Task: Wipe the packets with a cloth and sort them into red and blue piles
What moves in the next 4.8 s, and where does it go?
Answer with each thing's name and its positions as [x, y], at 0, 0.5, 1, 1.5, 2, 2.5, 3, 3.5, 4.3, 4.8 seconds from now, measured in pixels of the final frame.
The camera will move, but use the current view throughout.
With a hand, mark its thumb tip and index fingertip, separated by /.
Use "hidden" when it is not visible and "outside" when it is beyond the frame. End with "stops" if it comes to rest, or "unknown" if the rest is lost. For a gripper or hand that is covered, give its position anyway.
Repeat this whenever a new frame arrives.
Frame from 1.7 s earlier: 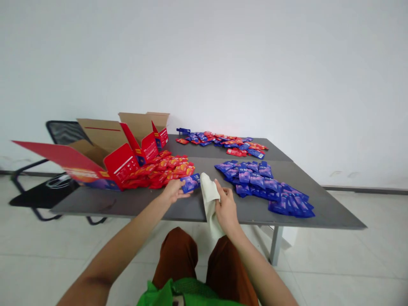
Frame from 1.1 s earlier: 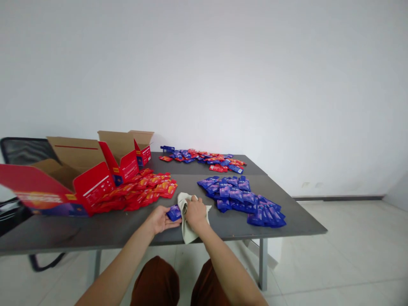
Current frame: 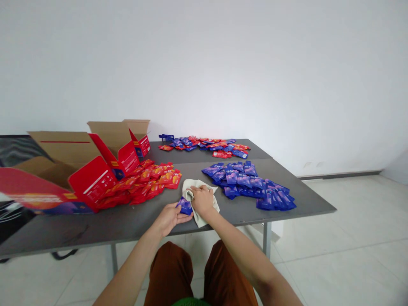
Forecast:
off-white cloth: [198, 198] [197, 207] [209, 203] [189, 207] [192, 209] [194, 210] [217, 214] [216, 219] [226, 214] [193, 193]
blue packet: [186, 207] [182, 212] [187, 191] [205, 193] [208, 193] [206, 192] [198, 199] [189, 185] hidden hidden
left hand: [183, 206]/[187, 203] [184, 214]/[185, 208] [176, 204]/[177, 202] [182, 218]/[189, 217] [176, 224]/[191, 213] [179, 224]/[191, 211] [193, 208]/[190, 194] [182, 185]/[182, 185] unknown
right hand: [194, 196]/[187, 191] [196, 210]/[184, 201] [211, 192]/[209, 195] [184, 212]/[183, 202] [186, 209]/[182, 199] [194, 214]/[183, 202] [226, 207]/[225, 209] [228, 210]/[225, 217] [237, 208]/[234, 213] [197, 196]/[200, 185]

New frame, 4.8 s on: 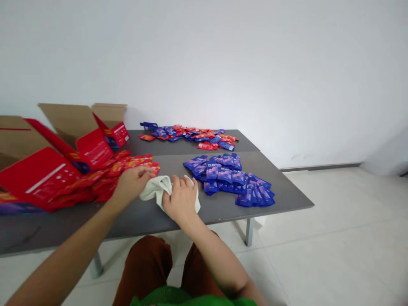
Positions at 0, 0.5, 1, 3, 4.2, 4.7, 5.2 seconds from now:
off-white cloth: [164, 190] [170, 194] [168, 196] [176, 199] [157, 204] [175, 200] [165, 191]
red packet: [207, 146] [207, 146] [207, 146] [207, 146] [207, 146] [202, 144] [195, 154]
left hand: [150, 171]/[154, 171] [156, 205]/[160, 191] [158, 203]/[159, 189] [158, 214]/[168, 201] [180, 149]/[183, 150] [198, 148]/[203, 144] unknown
right hand: [167, 194]/[173, 181] [158, 221]/[169, 200] [158, 221]/[163, 194] [180, 206]/[176, 188] [146, 225]/[151, 195] [158, 209]/[167, 200] [178, 192]/[170, 184]

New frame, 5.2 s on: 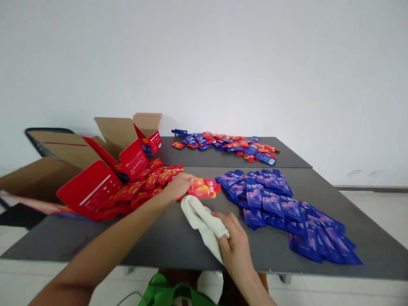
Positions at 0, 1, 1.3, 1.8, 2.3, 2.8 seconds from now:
off-white cloth: [204, 223] [190, 232] [187, 237] [192, 233] [214, 221] [180, 235]
red packet: [230, 168] [207, 219] [201, 223] [205, 219] [188, 238] [193, 214]
right hand: [219, 227]/[210, 214] [186, 236]/[187, 220] [186, 252]/[183, 231] [181, 251]/[185, 230] [209, 223]/[213, 218] [179, 239]/[180, 224]

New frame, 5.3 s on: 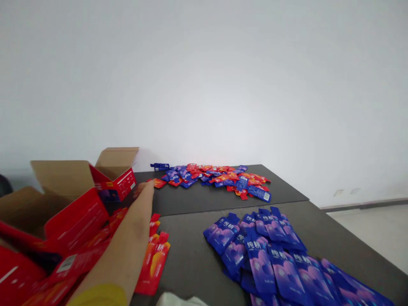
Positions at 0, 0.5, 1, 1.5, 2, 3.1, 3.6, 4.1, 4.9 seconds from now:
red packet: hidden hidden [156, 215] outside outside hidden outside outside outside

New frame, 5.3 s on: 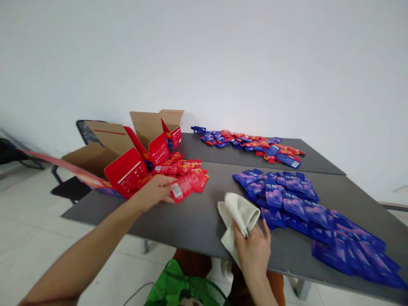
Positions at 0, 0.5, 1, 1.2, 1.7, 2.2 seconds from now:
red packet: [185, 186] [165, 170] [161, 184] [163, 184] [167, 186] hidden
left hand: [178, 187]/[183, 186] [159, 162]/[161, 152] [159, 178]/[164, 166] [160, 192]/[169, 179] [161, 190]/[171, 183] [170, 171]/[164, 168]
right hand: [235, 221]/[239, 217] [236, 222]/[239, 218] [236, 222]/[239, 220] [236, 222]/[239, 220] [235, 224]/[239, 225] [234, 224]/[238, 228]

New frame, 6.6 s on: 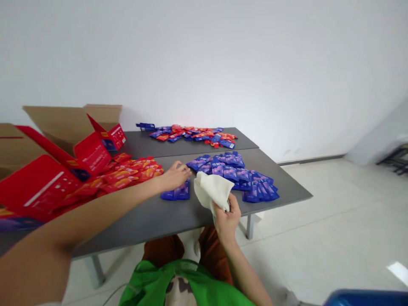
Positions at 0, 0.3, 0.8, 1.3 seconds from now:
off-white cloth: [213, 190] [199, 184] [186, 183] [180, 188]
right hand: [218, 201]/[222, 194] [208, 187]/[206, 183] [186, 187]/[189, 181] [183, 194]/[181, 189]

